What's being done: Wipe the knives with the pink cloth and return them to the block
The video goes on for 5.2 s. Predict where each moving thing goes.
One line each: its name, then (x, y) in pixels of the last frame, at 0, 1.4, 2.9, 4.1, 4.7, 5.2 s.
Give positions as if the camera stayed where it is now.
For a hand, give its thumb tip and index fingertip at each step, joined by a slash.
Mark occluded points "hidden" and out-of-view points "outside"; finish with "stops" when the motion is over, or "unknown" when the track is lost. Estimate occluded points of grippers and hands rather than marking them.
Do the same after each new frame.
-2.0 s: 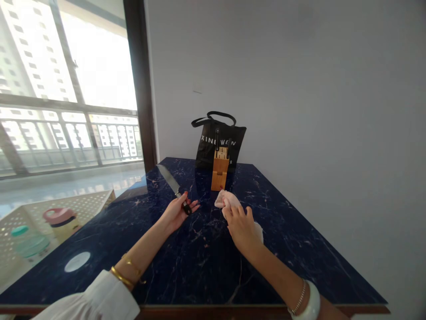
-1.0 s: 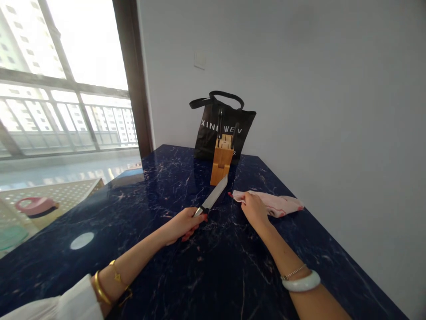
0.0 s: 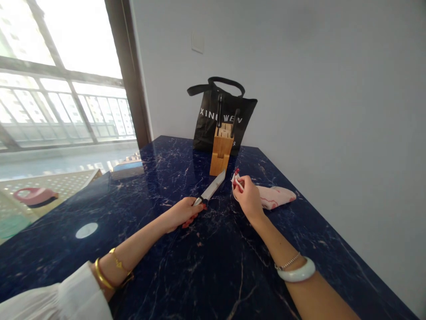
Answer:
large knife with silver and black handle: (209, 192) (218, 188) (214, 199) (219, 189) (223, 188) (216, 200)
pink cloth: (267, 196) (243, 195) (254, 196) (242, 197) (246, 197) (266, 194)
right hand: (238, 186)/(238, 181) (208, 199)/(206, 199) (224, 191)/(222, 192) (210, 202)/(207, 200) (218, 200)/(214, 198) (241, 187)/(239, 181)

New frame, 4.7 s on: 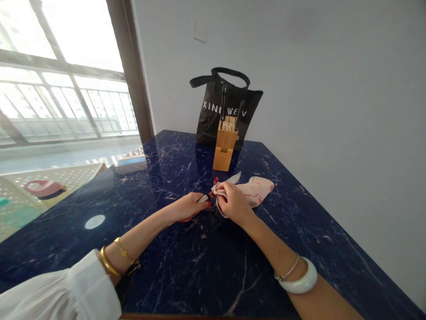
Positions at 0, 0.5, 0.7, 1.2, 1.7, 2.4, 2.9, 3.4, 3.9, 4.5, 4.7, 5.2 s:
large knife with silver and black handle: (226, 182) (220, 194) (216, 193) (222, 182) (220, 195) (222, 183) (217, 195) (215, 192) (221, 183) (226, 183) (217, 193) (220, 192)
pink cloth: (250, 191) (270, 189) (257, 190) (246, 192) (265, 189) (245, 192) (259, 188) (254, 189) (244, 190) (246, 191) (256, 190) (271, 189)
left hand: (213, 202)/(206, 207) (214, 205)/(210, 211) (212, 204)/(208, 210) (211, 202)/(208, 208) (213, 208)/(207, 212) (212, 202)/(205, 208) (215, 205)/(209, 211) (210, 194)/(211, 205) (210, 203)/(204, 198) (212, 206)/(206, 201) stops
right hand: (221, 194)/(217, 192) (244, 181)/(242, 176) (226, 190)/(223, 187) (215, 200)/(211, 195) (240, 181)/(239, 176) (214, 200)/(210, 195) (234, 186)/(233, 180) (224, 190)/(222, 186) (215, 199)/(210, 194) (216, 199)/(211, 193) (228, 189)/(224, 184) (244, 183)/(242, 179)

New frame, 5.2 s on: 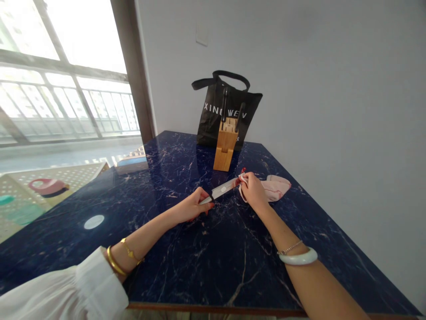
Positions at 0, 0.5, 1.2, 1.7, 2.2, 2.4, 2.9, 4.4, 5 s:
large knife with silver and black handle: (220, 190) (226, 182) (213, 197) (209, 200) (220, 193) (218, 190) (224, 181) stops
pink cloth: (270, 188) (244, 189) (248, 189) (245, 188) (268, 187) (263, 187) (244, 189) stops
right hand: (244, 182)/(242, 178) (216, 199)/(212, 194) (220, 193)/(217, 187) (217, 194)/(213, 187) (245, 179)/(245, 177) (234, 185)/(234, 182) (218, 198)/(214, 192) (217, 199)/(214, 193) (220, 195)/(217, 189)

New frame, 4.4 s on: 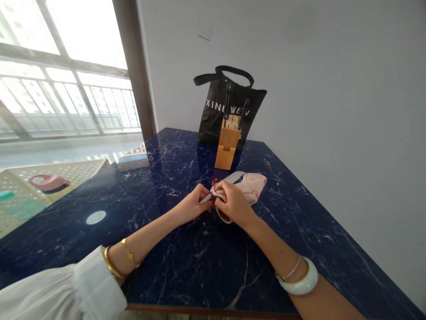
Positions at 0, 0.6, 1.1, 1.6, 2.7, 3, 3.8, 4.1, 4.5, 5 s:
large knife with silver and black handle: (227, 180) (228, 178) (216, 177) (221, 167) (202, 171) (201, 168) (210, 171) (213, 171) (207, 171) (209, 170)
left hand: (214, 203)/(209, 198) (215, 201)/(210, 196) (208, 185)/(214, 188) (211, 186)/(218, 181) (201, 180)/(209, 173) (202, 183)/(207, 173) (201, 179)/(210, 176) (202, 179)/(212, 178) (205, 185)/(208, 177) (202, 180)/(208, 177)
right hand: (219, 198)/(215, 192) (222, 194)/(219, 188) (226, 187)/(224, 180) (218, 193)/(213, 184) (208, 203)/(200, 196) (207, 206)/(200, 199) (210, 201)/(204, 193) (213, 198)/(207, 189) stops

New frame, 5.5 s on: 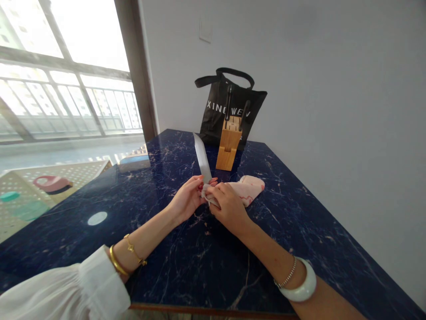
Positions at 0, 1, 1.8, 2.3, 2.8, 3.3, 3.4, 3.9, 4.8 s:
large knife with silver and black handle: (206, 172) (191, 172) (198, 170) (200, 175) (188, 170) (193, 176) (196, 181) (249, 110) (251, 100)
pink cloth: (243, 190) (241, 191) (241, 190) (241, 190) (237, 190) (217, 197) stops
left hand: (204, 180)/(206, 179) (198, 180)/(195, 184) (200, 173)/(199, 169) (205, 178)/(198, 181) (193, 168)/(187, 173) (187, 167)/(187, 166) (192, 170)/(191, 171) (188, 168)/(192, 174) (191, 170)/(197, 174)
right hand: (212, 200)/(205, 194) (202, 208)/(200, 196) (211, 201)/(214, 189) (207, 200)/(205, 193) (204, 206)/(201, 202) (208, 191)/(206, 171) (202, 193)/(194, 182) (253, 111)/(254, 108) (249, 77)/(258, 85)

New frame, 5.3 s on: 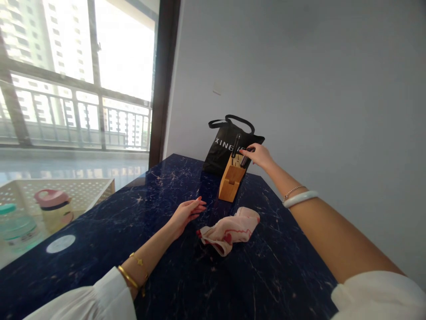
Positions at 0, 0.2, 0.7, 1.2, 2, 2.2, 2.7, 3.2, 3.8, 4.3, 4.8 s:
small black-handled knife: (248, 154) (249, 153) (222, 172) (188, 193) (211, 213) (215, 213) (218, 209) stops
pink cloth: (230, 229) (230, 229) (230, 229) (241, 226) (264, 218) (258, 219) (252, 220) (252, 223) stops
left hand: (200, 199)/(204, 203) (200, 199)/(204, 204) (207, 201)/(215, 203) (195, 197)/(197, 200) (216, 218)/(215, 227) (217, 221)/(215, 231) stops
right hand: (239, 151)/(247, 152) (246, 143)/(249, 148) (247, 180)/(241, 168) (202, 237)/(204, 226) (240, 212)/(238, 207) (230, 212)/(229, 210) (221, 220)/(217, 214) (221, 219)/(218, 218) stops

